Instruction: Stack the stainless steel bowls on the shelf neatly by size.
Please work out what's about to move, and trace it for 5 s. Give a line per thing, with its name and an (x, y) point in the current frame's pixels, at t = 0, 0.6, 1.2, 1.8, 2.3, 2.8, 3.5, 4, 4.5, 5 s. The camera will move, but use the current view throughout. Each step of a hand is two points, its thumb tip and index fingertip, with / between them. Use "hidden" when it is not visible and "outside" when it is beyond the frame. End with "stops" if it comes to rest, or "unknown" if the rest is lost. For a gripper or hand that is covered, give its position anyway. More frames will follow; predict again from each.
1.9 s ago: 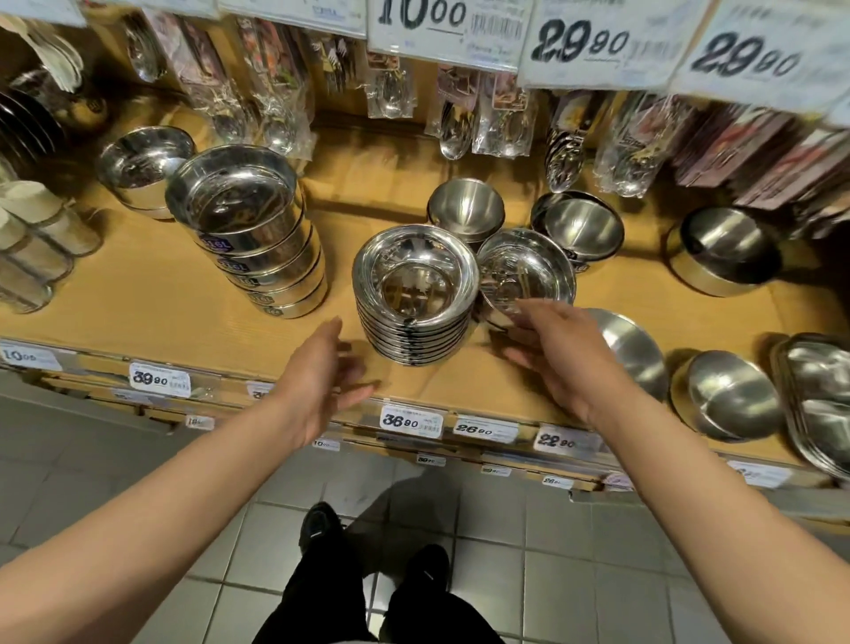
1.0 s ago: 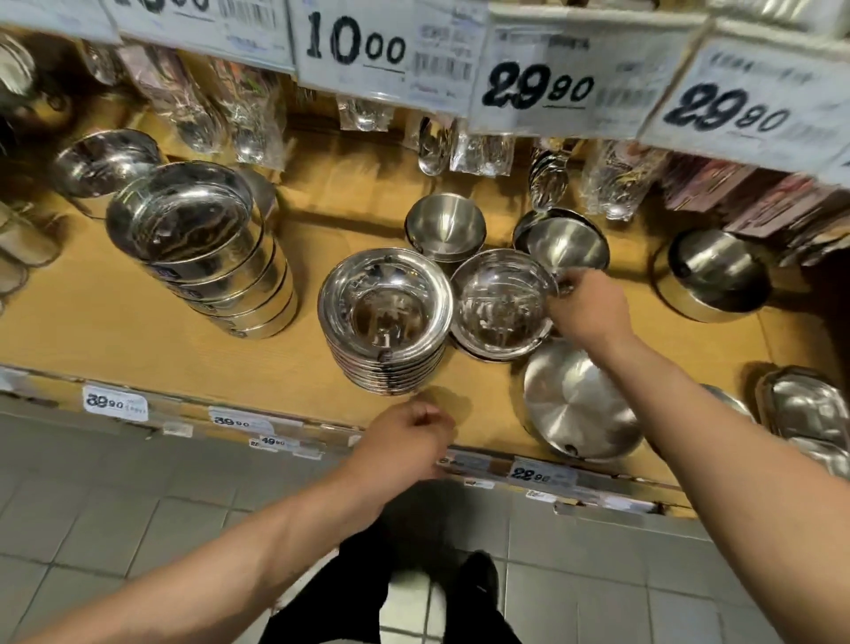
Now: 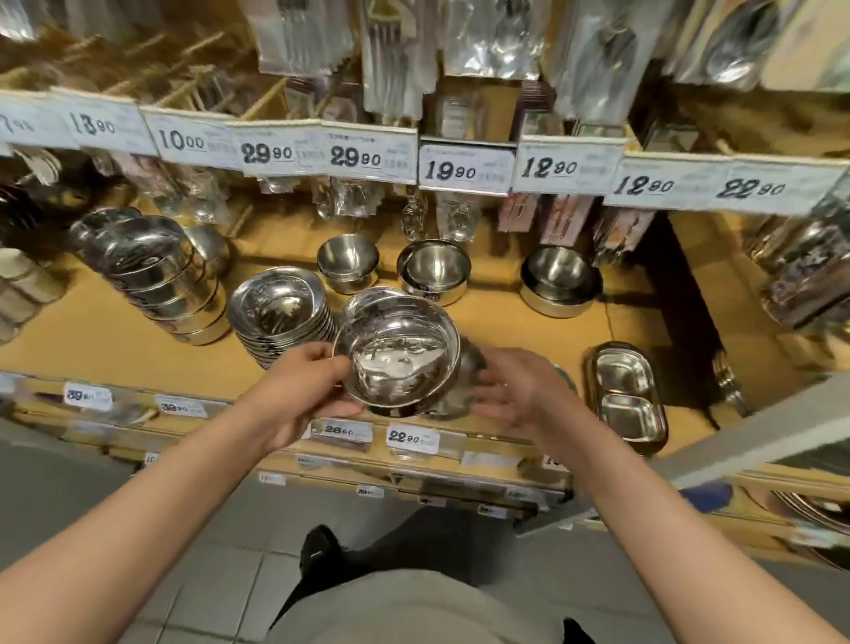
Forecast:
polished straight-sided steel bowl: (397, 353) (125, 372) (95, 341) (127, 342) (130, 359) stops
polished straight-sided steel bowl: (101, 228) (101, 228) (101, 228) (101, 228) (101, 228) (101, 228) (90, 240) (12, 239) (23, 292) (50, 297)
left hand: (353, 379)/(360, 367) (56, 411)/(74, 400) (16, 353)/(19, 345) (42, 345)/(53, 345) (14, 313)/(14, 307) (57, 263)/(56, 270) (78, 252)/(99, 254) outside outside/(8, 293) (21, 299)/(25, 298)
right hand: (472, 350)/(475, 360) (325, 374)/(315, 372) (200, 383)/(187, 378) (175, 365)/(166, 359) (141, 362)/(135, 353) (126, 343)/(123, 335) (99, 361)/(93, 352) (79, 340)/(73, 333) (37, 278)/(45, 279) (76, 289)/(89, 290)

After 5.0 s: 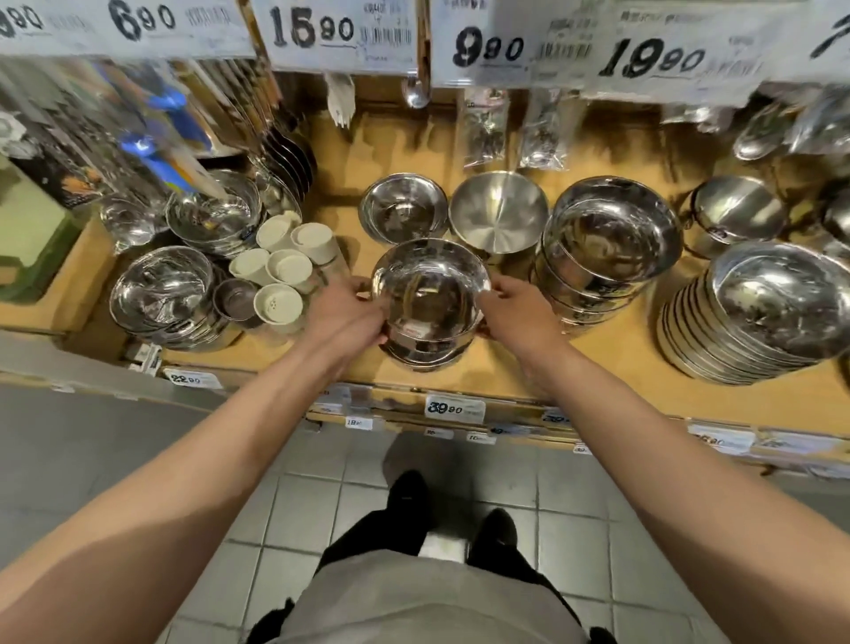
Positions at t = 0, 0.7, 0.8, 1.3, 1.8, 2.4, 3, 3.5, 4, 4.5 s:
polished straight-sided steel bowl: (430, 295) (420, 317) (419, 317) (421, 320) (422, 318) (426, 304) (421, 311) stops
polished wide-rimmed steel bowl: (404, 208) (404, 208) (404, 208) (404, 208) (404, 208) (404, 208) (406, 212) (397, 190) (376, 204) (369, 204)
left hand: (395, 299)/(386, 295) (370, 323)/(375, 329) (370, 329)/(367, 338) (372, 334)/(374, 344) (377, 341)/(372, 348) (378, 280)/(357, 271) (371, 204)/(368, 214) (354, 189)/(352, 187) (332, 213)/(339, 198) (324, 228)/(330, 211)
right hand: (473, 285)/(465, 281) (463, 328)/(453, 321) (465, 329)/(461, 325) (469, 315)/(471, 339) (465, 311)/(453, 320) (467, 306)/(477, 299) (480, 270)/(472, 275) (483, 232)/(482, 248) (485, 248)/(478, 248) (478, 245)/(467, 233)

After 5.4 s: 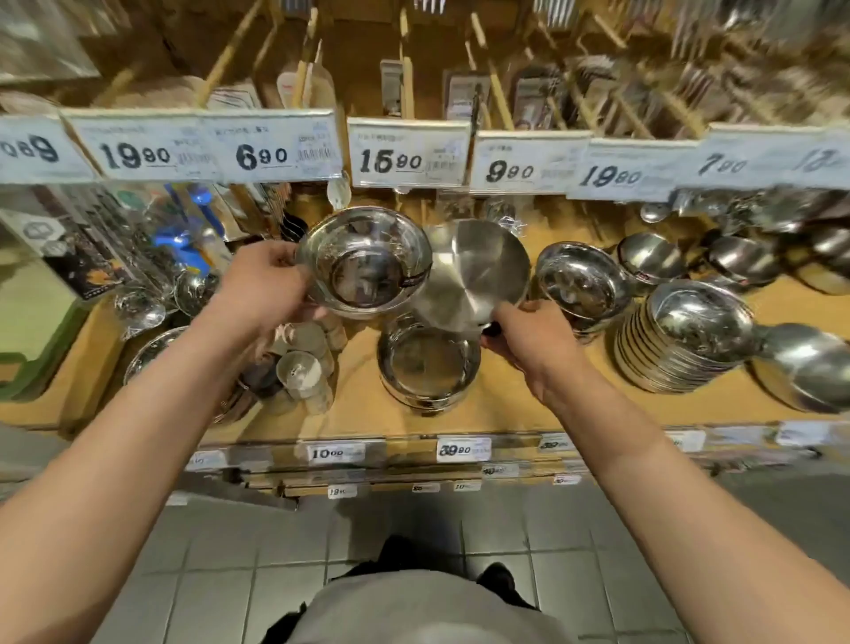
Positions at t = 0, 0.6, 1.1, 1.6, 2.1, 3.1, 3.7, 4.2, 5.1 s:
polished wide-rimmed steel bowl: (364, 262) (522, 332) (753, 420) (817, 398) outside outside outside (826, 337) (790, 276)
wide brushed steel bowl: (470, 275) (658, 379) outside outside outside outside outside stops
polished wide-rimmed steel bowl: hidden (724, 317) (724, 317) (724, 317) (724, 317) (724, 317) (724, 317) (724, 317) (764, 289)
left hand: (317, 275)/(325, 264) (466, 329)/(476, 309) (684, 423)/(706, 403) (755, 389)/(760, 366) (800, 312)/(826, 289) (835, 356)/(841, 335) (777, 342)/(805, 324) (732, 332)/(748, 304) (683, 261)/(713, 246)
right hand: (494, 309)/(487, 312) (710, 440)/(698, 429) outside outside outside outside outside (777, 360)/(760, 358) (765, 324)/(757, 319)

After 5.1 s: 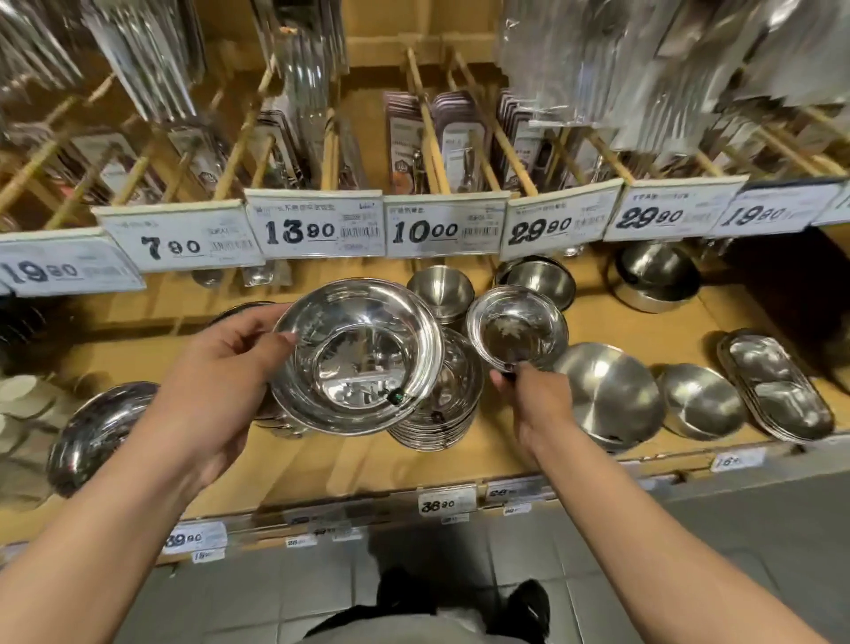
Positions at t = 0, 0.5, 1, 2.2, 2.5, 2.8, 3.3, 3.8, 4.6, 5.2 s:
polished wide-rimmed steel bowl: (356, 355) (269, 346) (213, 355) (217, 336) (351, 348) (415, 365) (423, 368) (402, 384) hidden hidden
polished wide-rimmed steel bowl: (517, 328) (510, 303) (440, 336) (401, 325) (503, 315) (559, 332) (492, 329) (455, 348) (427, 364) (426, 362)
left hand: (292, 334)/(314, 317) (230, 310)/(240, 312) (184, 338)/(199, 344) (200, 283)/(181, 260) (308, 299)/(316, 316) (363, 321)/(377, 339) (375, 325)/(384, 333) (374, 330)/(366, 322) (373, 361)/(384, 353) (364, 357)/(373, 353)
right hand: (513, 368)/(506, 362) (522, 339)/(525, 336) (449, 389)/(446, 369) (427, 366)/(417, 360) (522, 359)/(512, 358) (579, 375)/(571, 374) (519, 364)/(514, 358) (478, 379)/(476, 376) (476, 382)/(484, 379) (478, 373)/(482, 378)

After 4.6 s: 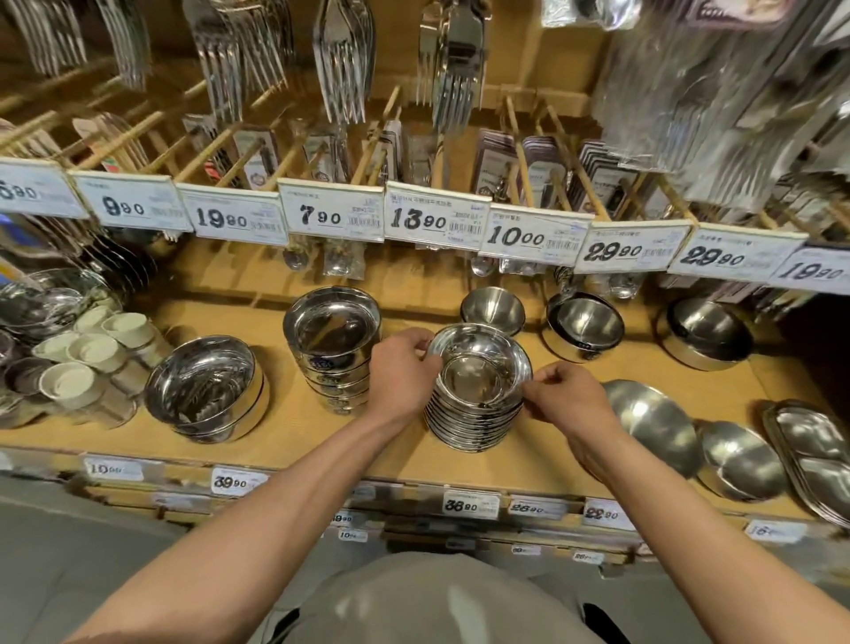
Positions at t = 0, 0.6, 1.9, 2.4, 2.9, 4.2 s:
left hand: (431, 353)/(442, 348) (424, 348)/(431, 347) (415, 361)/(437, 360) (413, 362)/(430, 366) (467, 388)/(440, 380) (424, 366)/(425, 376)
right hand: (521, 389)/(528, 388) (523, 382)/(526, 388) (524, 360)/(504, 368) (530, 375)/(522, 378) (685, 388)/(671, 387) (523, 371)/(530, 382)

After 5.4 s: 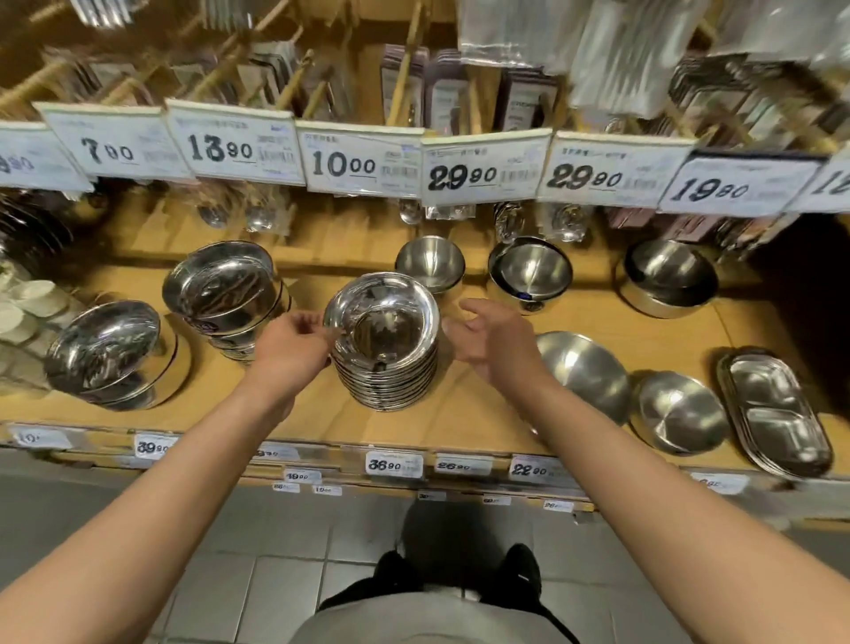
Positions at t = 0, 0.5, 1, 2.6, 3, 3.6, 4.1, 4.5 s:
small brushed steel bowl: (534, 268) (534, 268) (534, 268) (524, 304) (553, 264) (686, 345) (695, 383) (705, 387)
small brushed steel bowl: (667, 267) (667, 267) (667, 267) (639, 311) (690, 299) (707, 402) (710, 430) (710, 430)
medium polished steel bowl: (526, 283) (526, 283) (537, 280) (552, 307) stops
medium brushed steel bowl: (665, 287) (665, 287) (674, 284) (670, 320) stops
left hand: (334, 331)/(337, 332) (524, 308)/(529, 310) (516, 277)/(490, 275) (500, 292)/(487, 282) (529, 286)/(526, 277) (652, 360)/(638, 348) (663, 391)/(652, 374) (667, 391)/(682, 389)
right hand: (444, 320)/(454, 312) (701, 320)/(688, 329) (715, 284)/(736, 288) (663, 332)/(673, 311) (721, 312)/(720, 291) (738, 399)/(737, 386) (766, 382)/(737, 381) (751, 398)/(738, 393)

